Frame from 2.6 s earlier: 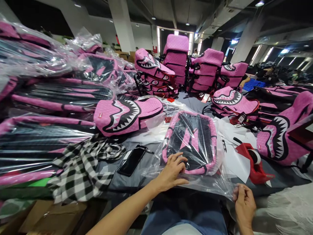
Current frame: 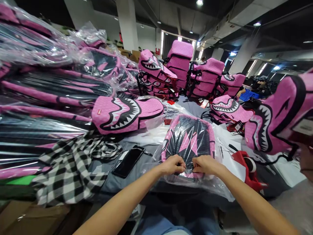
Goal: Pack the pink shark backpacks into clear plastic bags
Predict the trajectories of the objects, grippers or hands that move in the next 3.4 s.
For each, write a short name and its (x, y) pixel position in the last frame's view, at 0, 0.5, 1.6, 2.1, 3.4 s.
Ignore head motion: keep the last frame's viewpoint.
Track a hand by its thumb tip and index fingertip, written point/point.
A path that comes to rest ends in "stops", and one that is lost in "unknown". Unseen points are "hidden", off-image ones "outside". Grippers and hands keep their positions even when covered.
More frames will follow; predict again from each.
left hand: (183, 170)/(183, 171) (185, 171)/(183, 172) (169, 161)/(167, 164) stops
right hand: (196, 169)/(197, 167) (194, 190)/(188, 175) (261, 175)/(261, 182) (267, 183)/(270, 189) (182, 163)/(178, 160)

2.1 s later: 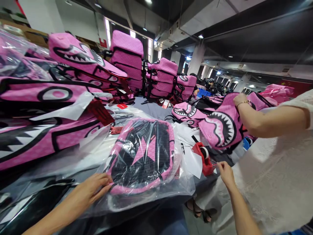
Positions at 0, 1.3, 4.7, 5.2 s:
pink shark backpack: (42, 97) (42, 97) (119, 102) (146, 165)
right hand: (216, 163)/(219, 167) (136, 177)/(131, 175) (113, 61)/(132, 68) unknown

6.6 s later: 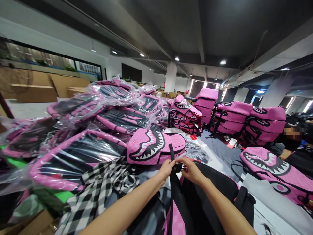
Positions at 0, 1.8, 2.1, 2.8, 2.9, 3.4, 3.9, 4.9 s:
pink shark backpack: (208, 202) (204, 215) (209, 217) (214, 219) (216, 219) (209, 209) (203, 212) (212, 234)
left hand: (179, 158)/(175, 166) (190, 154)/(187, 155) (206, 173)/(201, 166) (209, 163)/(203, 161) (212, 171)/(206, 167) (234, 201)/(240, 204) (247, 208)/(246, 214) outside
right hand: (184, 172)/(176, 164) (192, 166)/(190, 158) (190, 173)/(186, 169) outside outside (248, 185)/(254, 192) (254, 224)/(261, 229) (226, 174)/(228, 174)

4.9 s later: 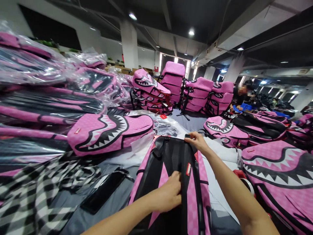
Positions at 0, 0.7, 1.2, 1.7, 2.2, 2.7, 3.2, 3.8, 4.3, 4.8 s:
pink shark backpack: (171, 183) (170, 177) (170, 168) (172, 179) (174, 182) (178, 177) (175, 173) (176, 171) (176, 181) (174, 182)
left hand: (184, 197)/(189, 194) (191, 181)/(193, 189) (169, 146)/(160, 137) (160, 158)/(164, 150) (176, 148)/(169, 145) (174, 156)/(173, 147) (173, 155)/(174, 152) (173, 157)/(174, 155) (172, 152)/(173, 152) (176, 226)/(173, 214)
right hand: (183, 139)/(187, 138) (191, 132)/(192, 136) (180, 145)/(181, 139) (182, 163)/(180, 155) (179, 152)/(180, 148) (188, 147)/(187, 142) (182, 146)/(178, 141) (170, 147)/(170, 144) (176, 153)/(174, 148) (172, 169)/(170, 164)

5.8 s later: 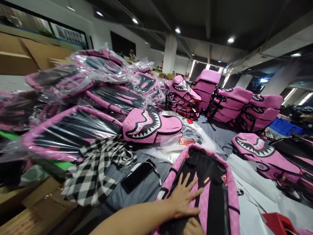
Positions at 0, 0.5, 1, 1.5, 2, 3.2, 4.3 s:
pink shark backpack: (201, 193) (194, 183) (187, 172) (189, 172) (190, 172) (196, 174) (194, 202)
clear plastic bag: hidden (190, 136) (190, 136) (190, 136) (189, 136) (207, 132) (203, 177)
left hand: (198, 212)/(203, 187) (209, 185)/(206, 166) (199, 179)/(204, 169) (203, 187)/(204, 169) (205, 184)/(204, 167) (203, 182)/(205, 167) (199, 190)/(191, 191)
right hand: (180, 229)/(175, 232) (204, 163)/(204, 164) (198, 141)/(200, 140) (196, 144)/(199, 144) (194, 145)/(196, 144) (224, 114)/(227, 120) (193, 205)/(194, 205)

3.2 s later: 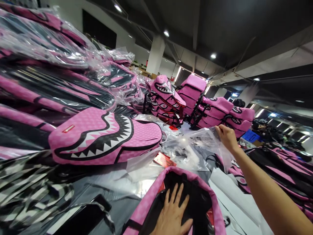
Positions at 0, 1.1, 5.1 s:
pink shark backpack: (179, 206) outside hidden
clear plastic bag: (196, 149) (190, 230) hidden
left hand: (187, 218)/(190, 195) outside unknown
right hand: (215, 126)/(218, 134) outside unknown

